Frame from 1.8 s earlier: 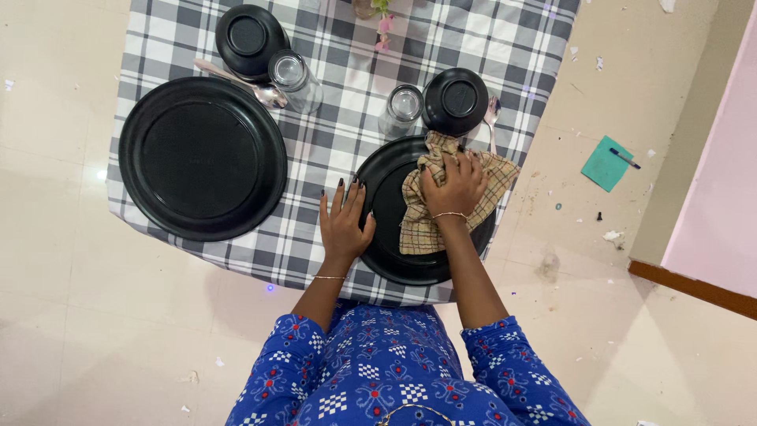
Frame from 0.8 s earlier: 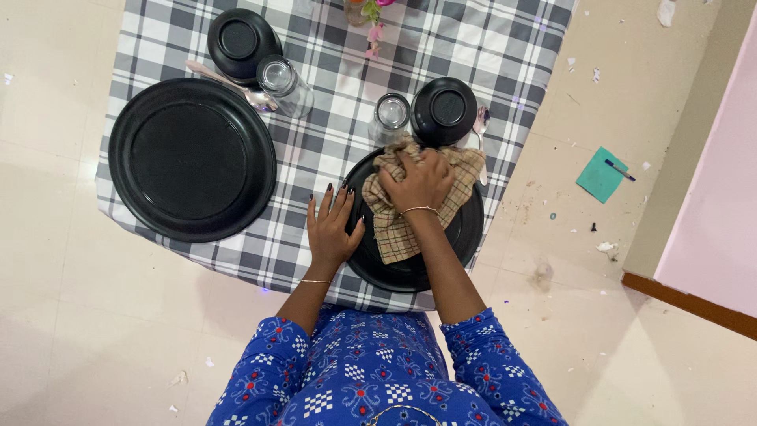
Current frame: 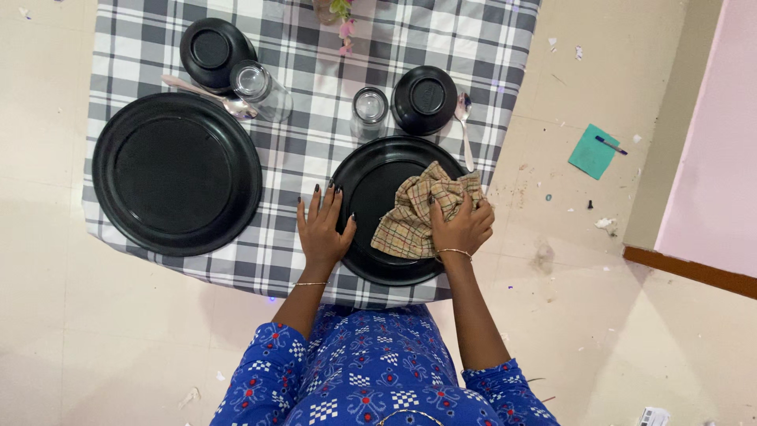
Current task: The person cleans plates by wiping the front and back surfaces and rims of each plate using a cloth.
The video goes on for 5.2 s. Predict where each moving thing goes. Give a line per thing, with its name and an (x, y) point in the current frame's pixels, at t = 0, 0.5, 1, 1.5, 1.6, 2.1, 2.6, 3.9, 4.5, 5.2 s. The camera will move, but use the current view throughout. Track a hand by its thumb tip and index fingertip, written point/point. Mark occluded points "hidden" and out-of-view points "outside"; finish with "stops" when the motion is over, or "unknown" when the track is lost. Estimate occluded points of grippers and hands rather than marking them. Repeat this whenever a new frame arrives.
black round plate: (400, 211) (400, 211) (400, 211) (400, 211) (400, 211) (400, 211) (400, 211) (385, 233) (364, 269) (358, 277)
beige checked cloth: (426, 212) (425, 219) (418, 205) (421, 204) (420, 202) (422, 214) (420, 219) (445, 241) (406, 266) (399, 284)
left hand: (351, 216)/(340, 193) (349, 225)/(337, 202) (351, 228)/(340, 204) (351, 227)/(340, 205) (351, 228)/(340, 205) (348, 227)/(336, 204) (349, 220)/(336, 196) (324, 210)/(315, 241) (362, 251)/(331, 258) (359, 263)/(330, 268)
right hand: (433, 205)/(465, 194) (429, 210)/(459, 193) (386, 184)/(407, 153) (398, 182)/(432, 159) (393, 184)/(415, 153) (417, 202)/(457, 181) (427, 212)/(467, 202) (463, 213)/(480, 190) (399, 255)/(413, 235) (389, 265)/(411, 257)

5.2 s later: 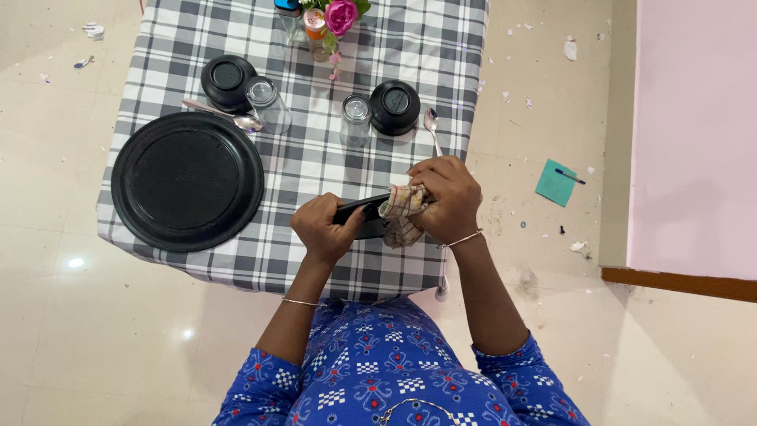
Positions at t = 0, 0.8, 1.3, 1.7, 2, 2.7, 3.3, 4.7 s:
black round plate: (369, 215) (375, 219) (380, 209) (379, 219) (380, 214) (384, 204) (378, 195) (393, 215)
beige checked cloth: (405, 213) (410, 215) (430, 221) (409, 219) (420, 214) (431, 215) (422, 201) (425, 211)
left hand: (370, 205)/(343, 217) (373, 192)/(368, 205) (346, 178)/(343, 200) (369, 195)/(360, 214) (354, 188)/(351, 214) (344, 181)/(342, 206) (348, 171)/(345, 195) (371, 197)/(364, 220)
right hand: (396, 197)/(413, 188) (397, 204)/(410, 200) (427, 199)/(441, 195) (404, 208)/(412, 199) (414, 210)/(426, 195) (439, 192)/(450, 192) (410, 189)/(431, 179) (410, 200)/(430, 194)

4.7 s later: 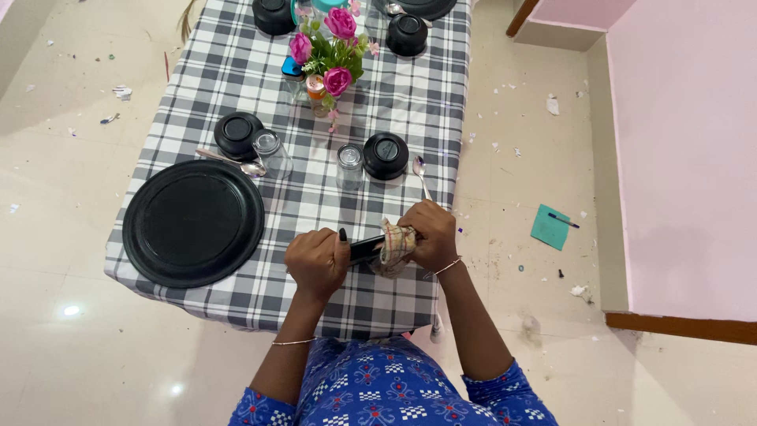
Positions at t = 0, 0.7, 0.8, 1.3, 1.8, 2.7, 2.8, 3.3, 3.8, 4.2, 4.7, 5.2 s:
black round plate: (365, 250) (368, 247) (369, 245) (360, 254) (365, 251) (363, 256) (360, 257) (363, 246) (367, 245) (375, 213) stops
beige checked cloth: (395, 246) (398, 248) (403, 246) (382, 250) (388, 252) (386, 257) (383, 256) (402, 251) (411, 224) (389, 252) (413, 217) (417, 219)
left hand: (343, 233)/(338, 255) (347, 224)/(341, 248) (340, 223)/(336, 246) (352, 226)/(343, 250) (366, 227)/(360, 243) (363, 234)/(357, 251) (361, 233)/(355, 251) (360, 260)/(343, 250) (340, 252)/(342, 253) (316, 240)/(318, 260) (311, 248)/(308, 269) (314, 246)/(313, 267)
right hand: (381, 236)/(399, 230) (393, 233)/(404, 226) (392, 232)/(412, 227) (379, 242)/(383, 235) (384, 240)/(396, 237) (376, 247)/(384, 242) (373, 244)/(380, 237) (392, 235)/(407, 227) (390, 210)/(407, 188) (362, 275)/(381, 226) (384, 212)/(409, 169) (398, 202)/(413, 162)

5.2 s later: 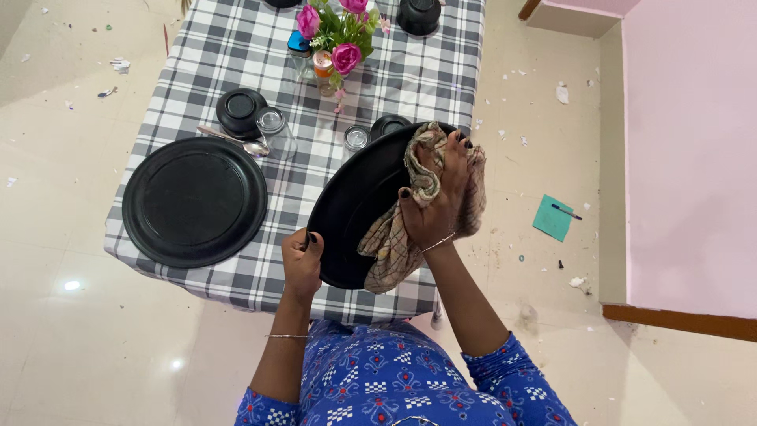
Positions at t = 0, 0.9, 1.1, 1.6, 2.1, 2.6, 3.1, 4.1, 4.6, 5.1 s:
black round plate: (381, 205) (373, 193) (365, 188) (354, 227) (365, 201) (405, 218) (415, 215) (395, 233) (373, 236) (373, 248)
beige checked cloth: (423, 207) (430, 238) (438, 238) (441, 247) (462, 237) (387, 225) (371, 184) (366, 202) (435, 192) (380, 225)
left hand: (315, 235)/(314, 256) (280, 246)/(293, 264) (272, 212)/(286, 220) (267, 225)/(287, 209) (300, 239)/(302, 206) (330, 232)/(337, 211) (340, 239)/(353, 224) (336, 263)/(345, 242) (318, 259)/(332, 238) (367, 249)/(359, 235)
right hand: (404, 190)/(419, 147) (451, 196)/(469, 187) (462, 192)/(466, 193) (406, 288)/(433, 256) (483, 209)/(481, 212) (399, 237)/(402, 181) (386, 208)/(400, 173) (348, 211)/(364, 192) (434, 190)/(447, 168) (385, 228)/(392, 215)

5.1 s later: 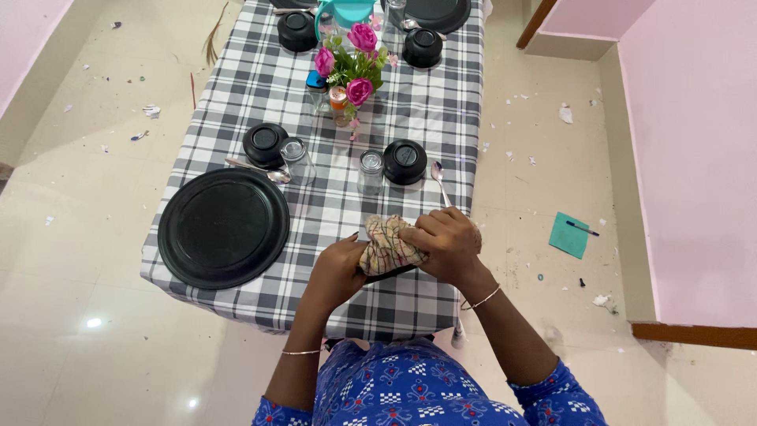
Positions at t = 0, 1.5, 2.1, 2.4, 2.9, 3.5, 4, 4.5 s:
black round plate: (386, 267) (399, 258) (394, 254) (386, 270) (385, 259) (391, 253) (384, 268) (389, 269)
beige checked cloth: (392, 245) (403, 231) (420, 224) (385, 249) (416, 232) (423, 220) (383, 245) (402, 244)
left hand: (380, 268)/(373, 256) (379, 257)/(371, 250) (361, 261)/(365, 250) (366, 264)/(364, 253) (350, 261)/(348, 248) (367, 255)/(367, 248) (360, 263)/(359, 251) (355, 269)/(358, 254)
right hand: (397, 248)/(403, 235) (412, 233)/(420, 220) (423, 228)/(439, 214) (396, 251)/(399, 238) (422, 242)/(433, 225) (427, 222)/(441, 206) (395, 245)/(401, 229) (415, 246)/(424, 233)

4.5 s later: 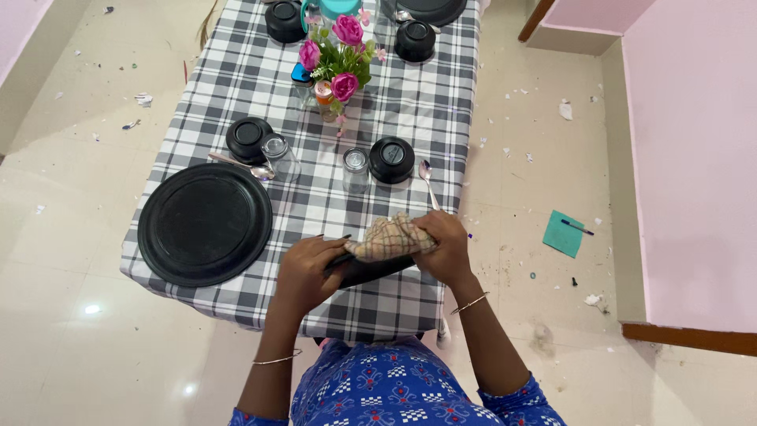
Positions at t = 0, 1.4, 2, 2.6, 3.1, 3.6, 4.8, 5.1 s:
black round plate: (376, 265) (376, 260) (379, 266) (373, 263) (376, 251) (415, 233) (393, 222) (406, 222)
beige checked cloth: (390, 239) (408, 229) (386, 240) (378, 236) (415, 193) (396, 206) (407, 182) (392, 224)
left hand: (342, 265)/(344, 250) (346, 264)/(345, 255) (362, 260)/(362, 253) (359, 256)/(359, 241) (343, 246)/(340, 243) (349, 245)/(357, 253) (325, 256)/(332, 264) (329, 255)/(340, 255)
right hand: (403, 241)/(413, 228) (414, 233)/(425, 216) (397, 239)/(403, 223) (389, 238)/(396, 224) (417, 211)/(444, 187) (366, 257)/(377, 232) (386, 238)/(412, 207) (363, 278)/(385, 267)

